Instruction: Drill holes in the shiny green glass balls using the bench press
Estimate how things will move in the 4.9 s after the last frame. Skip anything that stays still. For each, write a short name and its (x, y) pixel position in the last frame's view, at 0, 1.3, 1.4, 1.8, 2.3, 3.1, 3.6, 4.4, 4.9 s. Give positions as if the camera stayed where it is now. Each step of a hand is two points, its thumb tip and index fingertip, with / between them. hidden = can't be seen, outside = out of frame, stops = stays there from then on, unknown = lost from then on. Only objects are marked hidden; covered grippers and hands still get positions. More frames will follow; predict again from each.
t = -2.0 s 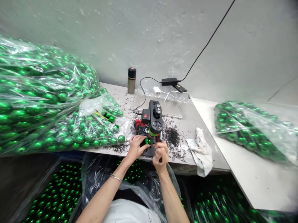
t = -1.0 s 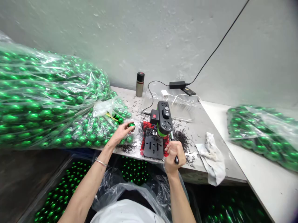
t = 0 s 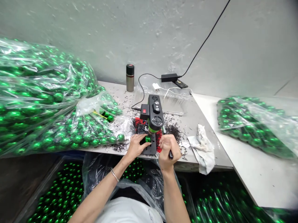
drill press lever handle: (170, 154) (174, 150) (173, 151) (169, 155) (169, 155) (172, 152) (162, 158) (175, 148) (170, 154)
shiny green ball: (148, 139) (145, 142) (143, 148) hidden hidden hidden hidden hidden hidden
shiny green ball: hidden hidden hidden (106, 114) (125, 124) (148, 138) (148, 139) (146, 140) hidden
left hand: (150, 141)/(149, 136) (148, 145)/(147, 138) (147, 151)/(144, 140) (113, 119)/(114, 117) (128, 123)/(127, 122) (149, 141)/(148, 136) (149, 142)/(149, 137) (149, 143)/(148, 138) (115, 119)/(115, 115)
right hand: (165, 140)/(159, 146) (168, 136)/(161, 144) (167, 137)/(161, 144) (165, 140)/(159, 148) (166, 140)/(159, 147) (167, 137)/(161, 146) (161, 150)/(156, 154) (169, 135)/(162, 143) (166, 138)/(159, 146)

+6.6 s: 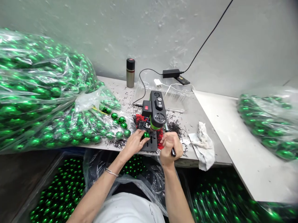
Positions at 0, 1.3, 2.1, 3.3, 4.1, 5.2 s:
drill press lever handle: (173, 152) (172, 154) (165, 156) (174, 152) (172, 151) (172, 154)
shiny green ball: (147, 134) (149, 132) (149, 135) (126, 177) hidden hidden
shiny green ball: (124, 125) (124, 125) (124, 125) (124, 120) (133, 128) (148, 135)
left hand: (149, 138)/(147, 133) (151, 138)/(149, 134) (150, 139)/(149, 134) (124, 126)/(129, 122) (139, 131)/(137, 122) (149, 138)/(149, 132)
right hand: (169, 137)/(162, 145) (168, 140)/(162, 148) (164, 147)/(158, 151) (170, 136)/(163, 144) (168, 137)/(162, 145) (167, 139)/(161, 147)

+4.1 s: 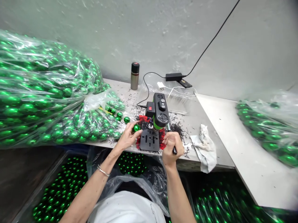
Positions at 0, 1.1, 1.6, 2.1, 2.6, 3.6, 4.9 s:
drill press lever handle: (174, 150) (174, 152) (173, 152) (167, 155) (167, 155) (175, 150) (174, 151)
shiny green ball: (136, 128) (151, 135) (151, 135) (152, 136) (152, 136) (139, 149) hidden
shiny green ball: (131, 129) (131, 129) (131, 129) (131, 129) (131, 129) (130, 129) (152, 136)
left hand: (142, 130)/(140, 123) (151, 138)/(152, 132) (152, 139)/(151, 133) (152, 140)/(152, 134) (152, 139)/(152, 134) (132, 130)/(133, 125) (154, 139)/(152, 133)
right hand: (171, 136)/(164, 143) (169, 138)/(164, 145) (169, 139)/(163, 145) (165, 145)/(160, 149) (166, 147)/(160, 150) (171, 135)/(165, 143) (169, 137)/(164, 144)

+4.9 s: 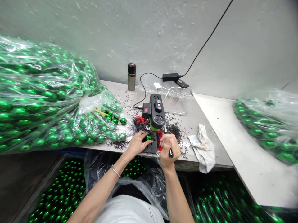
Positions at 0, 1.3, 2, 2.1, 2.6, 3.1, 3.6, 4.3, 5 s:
drill press lever handle: (170, 152) (169, 154) (168, 154) (168, 154) (168, 155) (167, 155) (167, 155) (164, 156) (163, 156)
shiny green ball: (149, 138) (142, 153) hidden hidden hidden hidden hidden hidden hidden
shiny green ball: (123, 121) (123, 121) (127, 124) (130, 128) (147, 137) stops
left hand: (151, 140)/(150, 134) (133, 140)/(134, 132) (128, 123)/(128, 122) (130, 126)/(130, 125) (148, 140)/(148, 134) stops
right hand: (166, 139)/(161, 146) (167, 140)/(161, 148) (165, 141)/(159, 148) (165, 141)/(160, 149) (164, 141)/(159, 148) (164, 142)/(159, 149) (164, 142)/(160, 150) (162, 147)/(157, 151) (162, 146)/(157, 151)

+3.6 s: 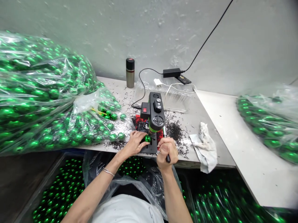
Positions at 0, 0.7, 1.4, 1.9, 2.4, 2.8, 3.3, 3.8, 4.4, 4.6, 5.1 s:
drill press lever handle: (168, 158) (164, 159) (163, 158) (170, 157) (169, 156) (175, 153) (175, 152) (172, 155) (164, 159) (163, 159) (171, 155)
shiny green ball: (148, 139) (148, 138) (148, 137) (135, 158) hidden hidden hidden hidden hidden hidden hidden
shiny green ball: (123, 116) (123, 116) (123, 116) (123, 116) (125, 117) (133, 130) (146, 136) stops
left hand: (148, 142)/(148, 136) (149, 141)/(148, 135) (149, 140)/(149, 134) (135, 146)/(134, 138) (126, 118)/(126, 117) (135, 129)/(134, 127) (148, 140)/(147, 133) stops
right hand: (164, 144)/(159, 152) (162, 149)/(156, 153) (162, 148)/(157, 153) (167, 141)/(160, 148) (166, 142)/(159, 150) (171, 136)/(162, 144) (170, 136)/(163, 145) (167, 139)/(160, 145) (162, 150)/(156, 153) (163, 150)/(156, 152) (167, 141)/(160, 147)

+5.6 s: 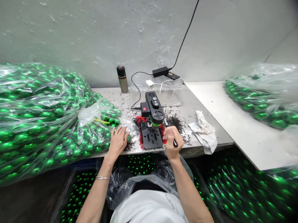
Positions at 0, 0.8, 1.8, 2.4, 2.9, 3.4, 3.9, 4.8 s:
drill press lever handle: (175, 143) (174, 145) (178, 140) (177, 141) (176, 141) (176, 143) (170, 148) (177, 142)
shiny green ball: hidden (128, 124) (142, 132) (150, 131) (151, 135) (153, 135) (153, 135) (150, 148)
left hand: (127, 133)/(129, 129) (129, 127)/(126, 126) (142, 131)/(142, 130) (152, 133)/(149, 130) (153, 138)/(151, 133) (154, 137)/(153, 132) (154, 137)/(153, 133) (151, 150)/(149, 141)
right hand: (170, 131)/(164, 138) (169, 133)/(165, 142) (170, 127)/(166, 137) (170, 128)/(167, 138) (170, 129)/(165, 139) (170, 132)/(166, 140) (168, 141)/(163, 145) (170, 129)/(166, 138)

